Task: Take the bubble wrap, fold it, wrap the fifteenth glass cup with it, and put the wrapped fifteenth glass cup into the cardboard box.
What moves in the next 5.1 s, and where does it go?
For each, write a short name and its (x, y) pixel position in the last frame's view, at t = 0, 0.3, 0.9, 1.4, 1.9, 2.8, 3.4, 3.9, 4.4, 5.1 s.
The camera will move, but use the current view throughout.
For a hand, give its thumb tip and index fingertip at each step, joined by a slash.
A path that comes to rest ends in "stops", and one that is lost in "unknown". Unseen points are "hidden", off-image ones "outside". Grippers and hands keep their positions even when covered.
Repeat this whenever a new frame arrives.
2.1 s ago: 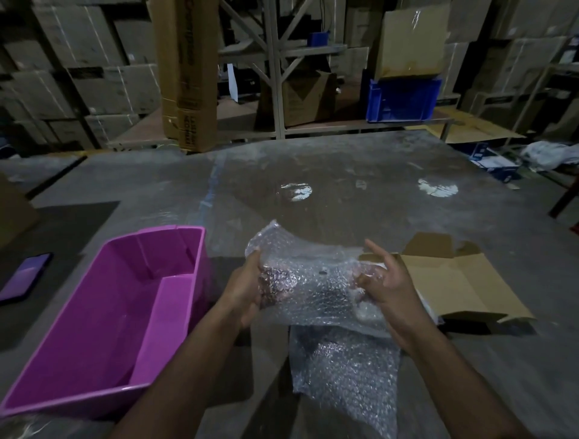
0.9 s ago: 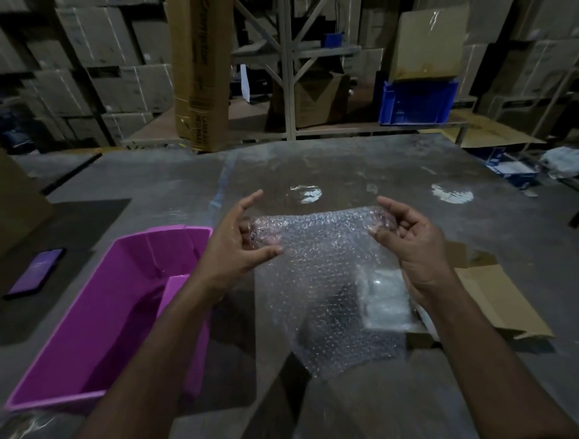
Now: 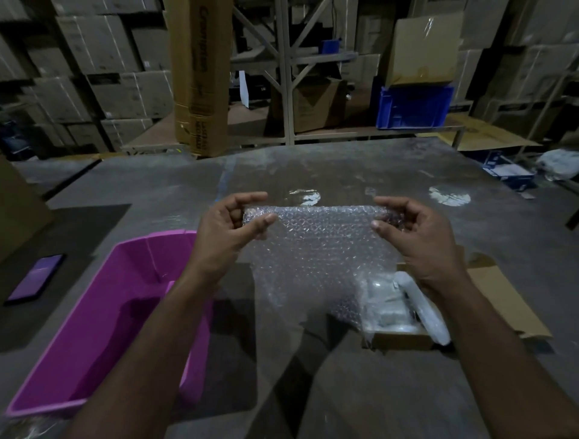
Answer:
clear bubble wrap sheet: (321, 258) (320, 257) (312, 249) (312, 255) (322, 280) (317, 263) (319, 252) (324, 258) (326, 257) (333, 268)
left hand: (275, 221)/(268, 196) (279, 230)/(270, 195) (266, 210)/(263, 210) (270, 208)/(258, 190) (288, 256)/(266, 228) (274, 256)/(270, 219) (275, 251)/(275, 246) (273, 228)/(274, 234) (291, 257)/(288, 240) (298, 270)/(274, 220)
right hand: (373, 227)/(376, 198) (374, 219)/(377, 197) (361, 236)/(383, 192) (356, 241)/(349, 233) (357, 252)/(379, 228) (356, 258)/(360, 223) (360, 252)/(367, 229) (365, 234)/(363, 233) (361, 245)/(367, 231) (361, 260)/(363, 247)

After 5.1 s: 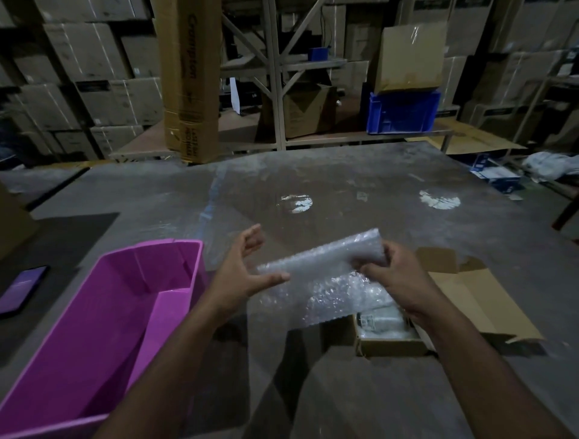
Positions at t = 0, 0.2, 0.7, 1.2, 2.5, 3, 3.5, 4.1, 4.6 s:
clear bubble wrap sheet: (324, 276) (317, 293) (315, 275) (316, 280) (321, 290) (328, 289) (338, 289) (316, 283) (343, 268)
left hand: (289, 279)/(264, 228) (309, 288)/(309, 271) (289, 257)/(295, 251) (292, 258)/(302, 254) (304, 275)/(304, 259) (300, 268)/(308, 270) (323, 266)/(310, 233) (297, 236)/(300, 235) (306, 266)/(304, 233)
right hand: (353, 267)/(354, 254) (337, 275)/(336, 259) (339, 267)/(360, 264) (333, 256)/(329, 253) (330, 261)/(337, 260) (346, 253)/(340, 223) (343, 247)/(326, 210) (363, 258)/(351, 257) (373, 271)/(376, 239)

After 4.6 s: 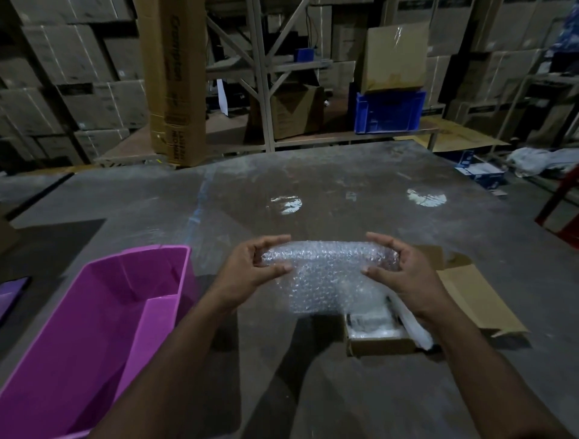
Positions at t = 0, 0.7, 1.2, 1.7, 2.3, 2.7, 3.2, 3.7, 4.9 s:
clear bubble wrap sheet: (330, 270) (351, 260) (313, 260) (323, 272) (322, 277) (325, 279) (327, 279) (334, 276) (379, 243)
white foam packing sheet: (409, 320) (409, 320) (428, 316) (408, 300) (401, 298) (403, 301) (399, 301) (398, 308) hidden
left hand: (293, 269)/(291, 236) (337, 232)/(353, 266) (307, 250)/(309, 254) (314, 259)/(316, 263) (313, 262)/(314, 267) (316, 266)/(317, 270) (317, 266)/(319, 271) (324, 259)/(323, 266) (369, 261)/(344, 223)
right hand: (360, 272)/(362, 239) (376, 275)/(385, 271) (405, 347)/(401, 312) (414, 322)/(410, 326) (411, 327)/(398, 308) (401, 332)/(381, 267) (400, 333)/(385, 269) (397, 334)/(379, 276) (387, 272)/(388, 243)

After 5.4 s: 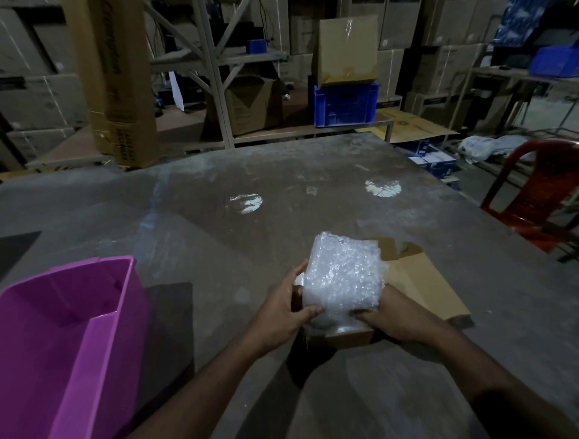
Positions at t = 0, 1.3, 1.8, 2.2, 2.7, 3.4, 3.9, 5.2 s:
clear bubble wrap sheet: (342, 279) (330, 290) (325, 289) (327, 290) (328, 295) (325, 296) (323, 301) (329, 300)
left hand: (321, 309)/(307, 263) (318, 312)/(300, 255) (313, 285)/(302, 257) (315, 302)/(317, 264) (324, 301)/(311, 266) (324, 301)/(306, 269) (321, 304)/(306, 263) (317, 330)/(306, 267)
right hand: (350, 311)/(339, 291) (334, 294)/(351, 268) (347, 290)/(342, 267) (345, 289)/(323, 264) (343, 287)/(326, 264) (333, 286)/(331, 265) (329, 281)/(314, 268) (347, 327)/(336, 268)

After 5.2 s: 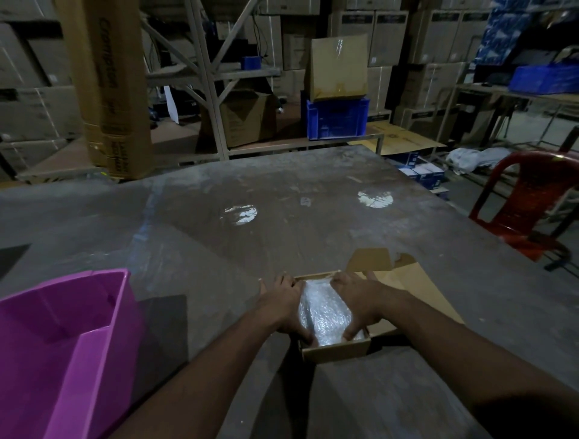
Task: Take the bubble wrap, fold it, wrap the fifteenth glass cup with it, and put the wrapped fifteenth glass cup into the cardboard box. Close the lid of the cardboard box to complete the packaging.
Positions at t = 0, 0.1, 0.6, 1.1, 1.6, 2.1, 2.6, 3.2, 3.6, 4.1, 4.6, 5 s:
clear bubble wrap sheet: (327, 310) (327, 311) (325, 309) (325, 311) (338, 322) (338, 322) (338, 322) (338, 322) (338, 322) hidden hidden hidden
small brown cardboard box: (348, 312) (348, 312) (348, 312) (348, 312) (349, 313) (335, 312) (337, 311) (344, 316) (344, 322) (347, 330) (347, 333) (345, 338)
left hand: (314, 342)/(301, 277) (314, 343)/(302, 277) (310, 337)/(300, 279) (318, 319)/(296, 266) (304, 301)/(294, 277) (298, 327)/(283, 328) (288, 276)/(287, 276) (286, 276)/(300, 281) (282, 277)/(303, 291) (312, 299)/(308, 301) (315, 317)/(305, 303) (317, 331)/(302, 306)
right hand: (344, 338)/(332, 279) (343, 339)/(331, 277) (341, 341)/(329, 284) (345, 305)/(346, 266) (397, 337)/(409, 341) (361, 293)/(370, 287) (372, 247)/(362, 257) (375, 270)/(370, 269) (373, 309)/(373, 306) (400, 310)/(381, 298) (374, 307)/(377, 308) (371, 322)/(377, 315)

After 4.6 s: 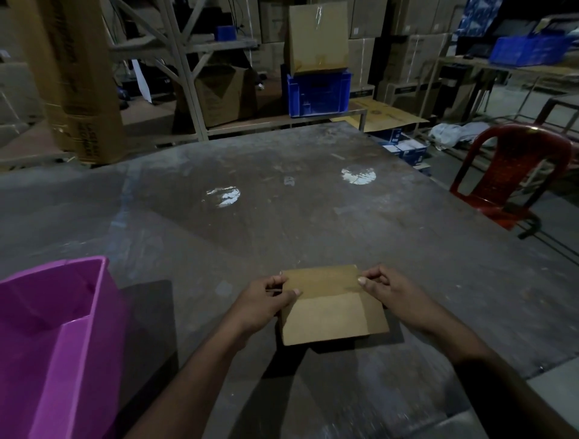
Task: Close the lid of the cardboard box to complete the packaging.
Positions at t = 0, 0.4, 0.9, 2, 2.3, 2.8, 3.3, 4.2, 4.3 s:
small brown cardboard box: (331, 306) (329, 311) (328, 315) (328, 317) (323, 308) (320, 302) stops
left hand: (300, 292)/(290, 280) (302, 306)/(287, 283) (291, 311)/(284, 288) (291, 313)/(285, 288) (289, 303)/(285, 284) (286, 316)/(278, 315) (290, 329)/(284, 328) (297, 338)/(290, 332) (295, 339)/(289, 332)
right hand: (356, 279)/(359, 281) (353, 294)/(359, 287) (359, 307)/(368, 301) (365, 307)/(369, 313) (360, 291)/(364, 301) (365, 305)/(367, 310) (363, 305)/(366, 306) stops

